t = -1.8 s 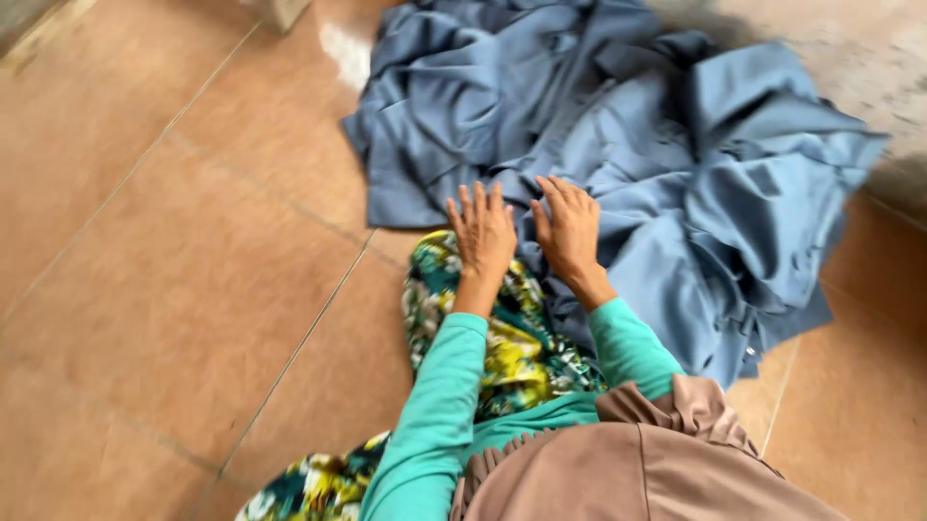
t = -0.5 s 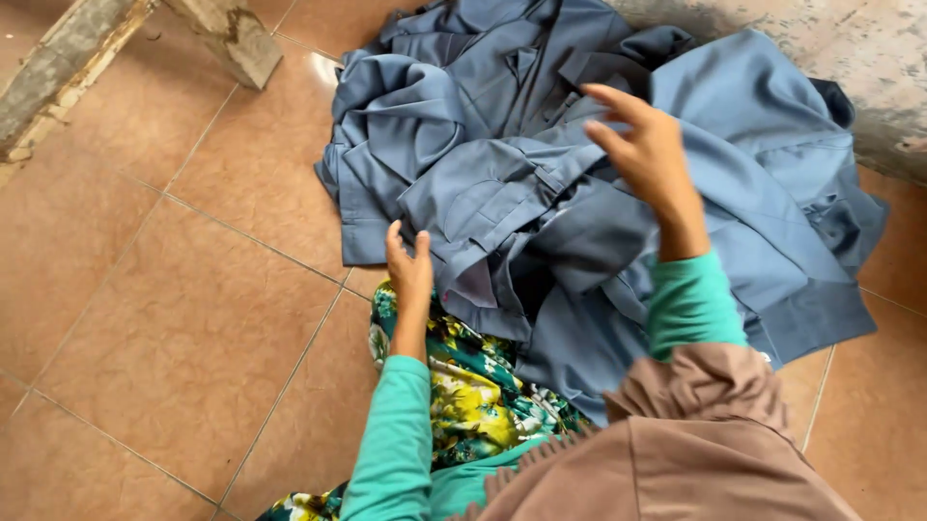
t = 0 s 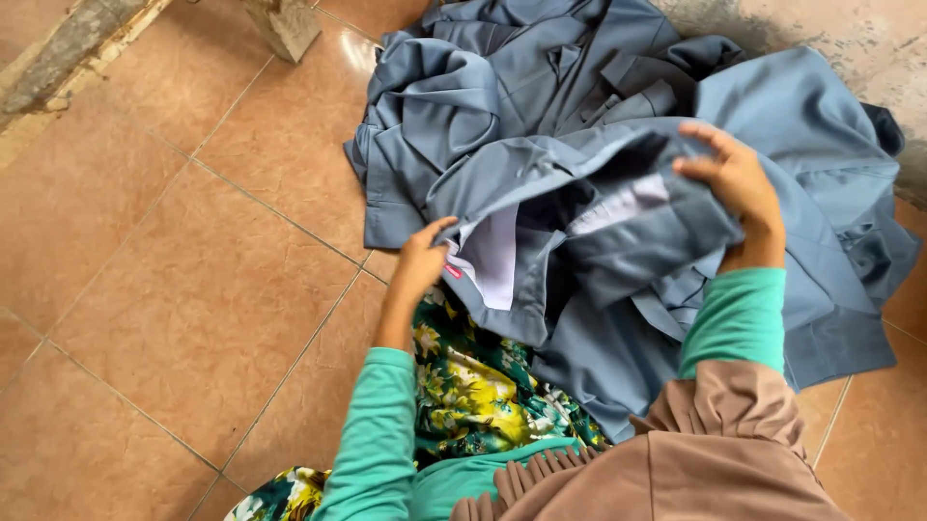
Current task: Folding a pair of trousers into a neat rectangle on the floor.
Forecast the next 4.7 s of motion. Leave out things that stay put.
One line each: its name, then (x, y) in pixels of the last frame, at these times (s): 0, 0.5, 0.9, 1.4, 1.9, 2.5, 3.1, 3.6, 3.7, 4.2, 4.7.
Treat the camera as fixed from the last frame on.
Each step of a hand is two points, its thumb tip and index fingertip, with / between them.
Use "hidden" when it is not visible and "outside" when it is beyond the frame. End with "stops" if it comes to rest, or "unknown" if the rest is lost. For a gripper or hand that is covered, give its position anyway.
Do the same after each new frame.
blue-grey trousers: (637, 217) (573, 206) (573, 209) (537, 188) (530, 199) (481, 217) (460, 221) (341, 274) (330, 286) (283, 328) (225, 387)
left hand: (442, 248)/(457, 219) (349, 278)/(339, 245) (373, 244)/(365, 240) (346, 244)/(332, 249) (317, 224)/(336, 220) (309, 232)/(317, 246) (230, 293)/(253, 302) (147, 471)/(185, 472) (139, 499)/(177, 502) (195, 435)/(236, 432) (160, 520)/(201, 513)
right hand: (678, 169)/(680, 130) (410, 180)/(403, 158) (478, 181)/(477, 176) (381, 209)/(396, 207) (342, 167)/(343, 156) (347, 269)/(329, 265) (377, 307)/(378, 276) (314, 370)/(313, 364) (316, 376)/(319, 371) (296, 397)/(297, 386) (313, 384)/(318, 384)

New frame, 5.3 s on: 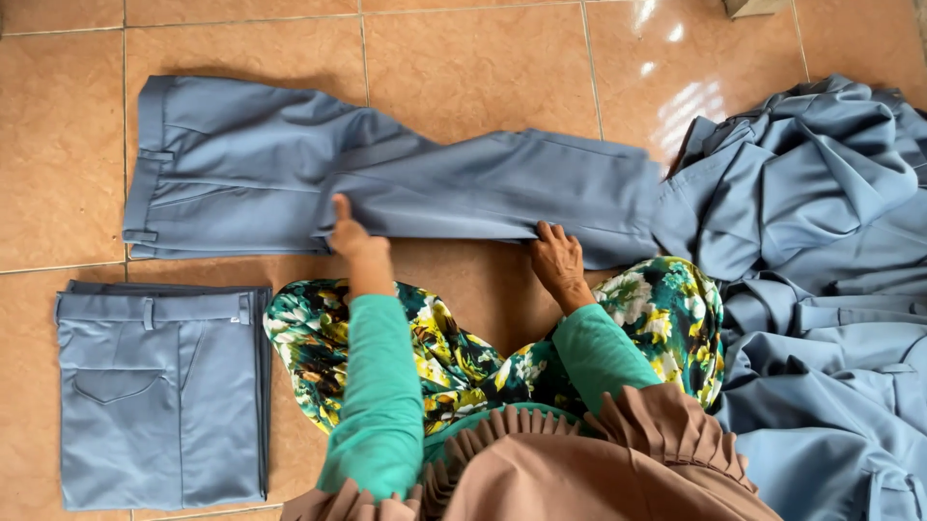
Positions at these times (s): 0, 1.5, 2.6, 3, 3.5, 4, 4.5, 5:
blue-grey trousers: (398, 181) (406, 181) (410, 183) (391, 168) (335, 172) (331, 175) (343, 167) (345, 170)
left hand: (336, 188)/(341, 222) (501, 257)/(505, 274) (468, 182)/(480, 181) (372, 172)/(390, 168) (286, 219)/(308, 209) (318, 228)/(310, 251) (429, 186)/(407, 172) (428, 167)/(405, 144)
right hand: (534, 247)/(538, 253) (644, 198)/(651, 195) (636, 197)/(656, 198) (616, 205)/(635, 195) (558, 186)/(569, 162) (575, 205)/(596, 179) (547, 172)/(567, 142) (563, 160)/(582, 139)

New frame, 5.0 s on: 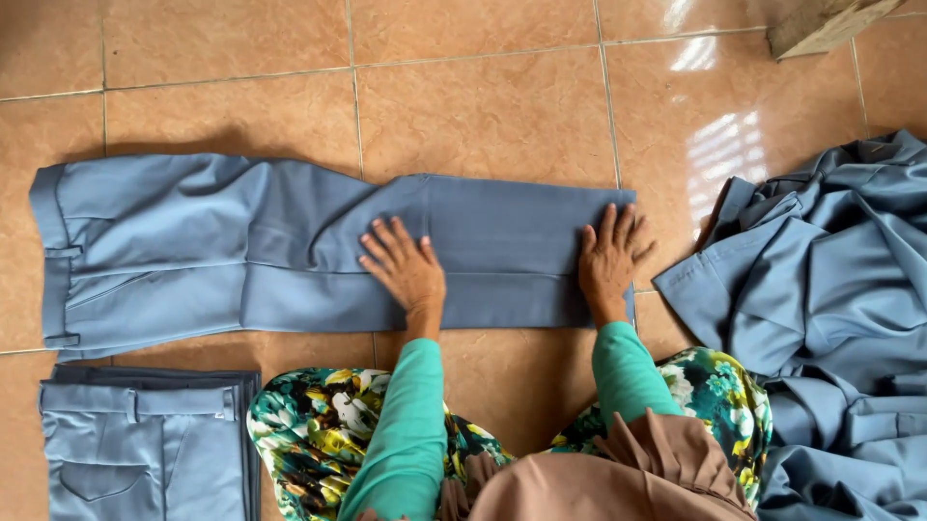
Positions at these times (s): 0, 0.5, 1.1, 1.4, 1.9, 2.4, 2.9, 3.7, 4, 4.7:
blue-grey trousers: (340, 253) (340, 256) (337, 257) (325, 256) (393, 318) (370, 310) (394, 276) (415, 280) (413, 269) (403, 270)
left hand: (432, 240)/(407, 217) (461, 220)/(447, 192) (446, 267)/(430, 242) (438, 262)/(417, 242) (523, 304)/(511, 278) (522, 270)/(538, 272) (413, 282)/(406, 269) (427, 275)/(413, 253) (410, 189)/(407, 178) (499, 257)/(495, 230)
right hand: (580, 230)/(601, 207) (566, 220)/(582, 194) (601, 261)/(643, 250) (593, 264)/(611, 251) (719, 323)/(768, 275) (490, 296)/(547, 223) (580, 276)/(605, 263) (571, 294)/(582, 263) (543, 259)/(553, 232) (539, 250)/(550, 223)

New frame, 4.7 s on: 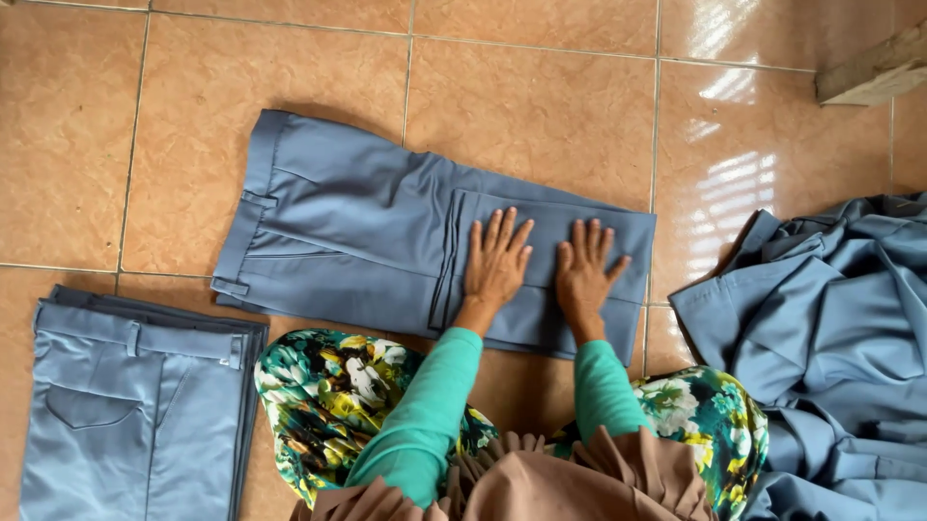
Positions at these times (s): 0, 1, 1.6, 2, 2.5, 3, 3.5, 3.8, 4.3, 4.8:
blue-grey trousers: (435, 243) (441, 244) (484, 240) (469, 248) (469, 235) (479, 235) (474, 245) (478, 251) (470, 246) (478, 253)
left hand: (530, 246)/(530, 219) (460, 268)/(451, 257) (315, 249)/(294, 245) (276, 246)/(270, 248) (293, 219)/(279, 203) (323, 110)/(309, 117) (296, 135)/(283, 151) (276, 150)/(266, 159) (517, 256)/(516, 224) (510, 299)/(507, 267)
right hand: (568, 246)/(583, 221) (624, 294)/(650, 267) (461, 288)/(463, 279) (421, 317)/(413, 298) (452, 263)/(444, 247) (500, 173)/(506, 156) (503, 187)/(516, 159) (523, 209)/(538, 185) (548, 243)/(563, 216) (656, 279)/(681, 264)

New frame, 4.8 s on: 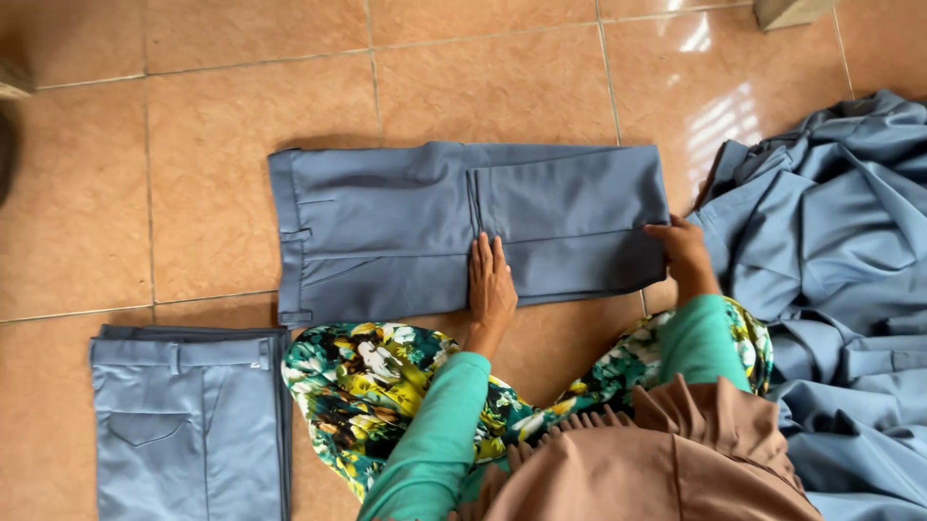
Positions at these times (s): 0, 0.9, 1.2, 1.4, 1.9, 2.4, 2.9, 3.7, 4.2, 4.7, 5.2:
blue-grey trousers: (471, 232) (515, 231) (499, 235) (494, 232) (498, 226) (498, 226) (497, 233) (517, 242) (514, 240) (517, 238) (523, 246)
left hand: (506, 266)/(497, 237) (443, 239)/(433, 240) (422, 264)/(406, 256) (415, 256)/(395, 251) (416, 256)/(394, 253) (404, 263)/(385, 251) (549, 159)/(552, 161) (583, 209)/(569, 200) (547, 147)/(532, 155) (570, 160)/(563, 162) (577, 157)/(549, 157)
right hand: (644, 226)/(667, 207) (524, 245)/(524, 222) (611, 268)/(608, 252) (619, 288)/(615, 279) (586, 311)/(592, 294) (597, 304)/(598, 293) (589, 308)/(588, 299) (582, 313)/(579, 307) (593, 316)/(590, 307) (586, 317)/(583, 306) (593, 317)/(595, 310)

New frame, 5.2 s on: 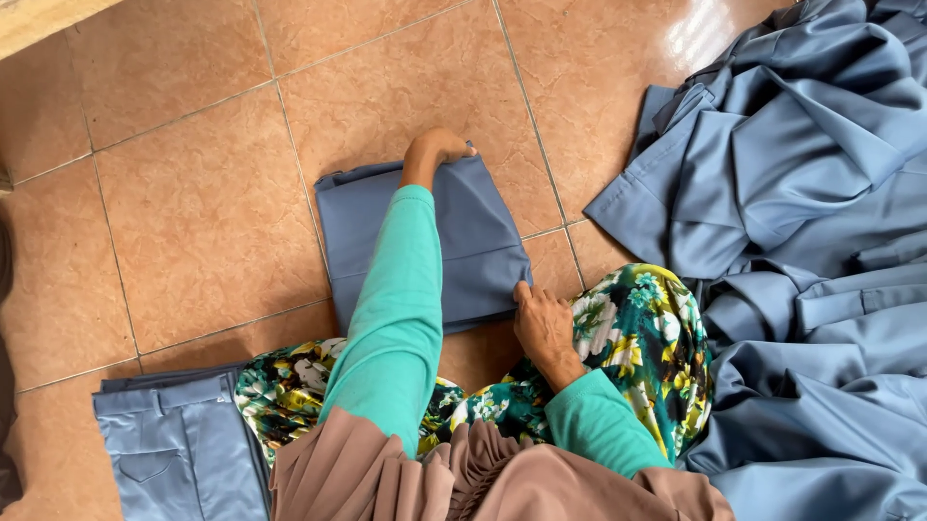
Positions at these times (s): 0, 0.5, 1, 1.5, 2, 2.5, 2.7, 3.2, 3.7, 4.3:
blue-grey trousers: (437, 249) (434, 239) (424, 235) (412, 243) (417, 251) (351, 297) (390, 230) (434, 204) (430, 209) (437, 203)
left hand: (474, 148)/(454, 152) (466, 133)/(465, 130) (372, 206)/(353, 195) (336, 266)/(319, 270) (371, 297)/(356, 295) (291, 299)/(281, 282) (319, 245)/(312, 206) (361, 241)/(358, 240) (376, 284)/(362, 287) (390, 281)/(381, 284)
right hand: (523, 308)/(522, 301) (523, 305)/(523, 311) (517, 268)/(510, 245) (482, 289)/(482, 252) (480, 333)/(481, 264) (466, 327)/(475, 329) (491, 282)/(499, 261) (512, 270)/(522, 248) (512, 283)/(531, 287) (517, 274)/(534, 271)

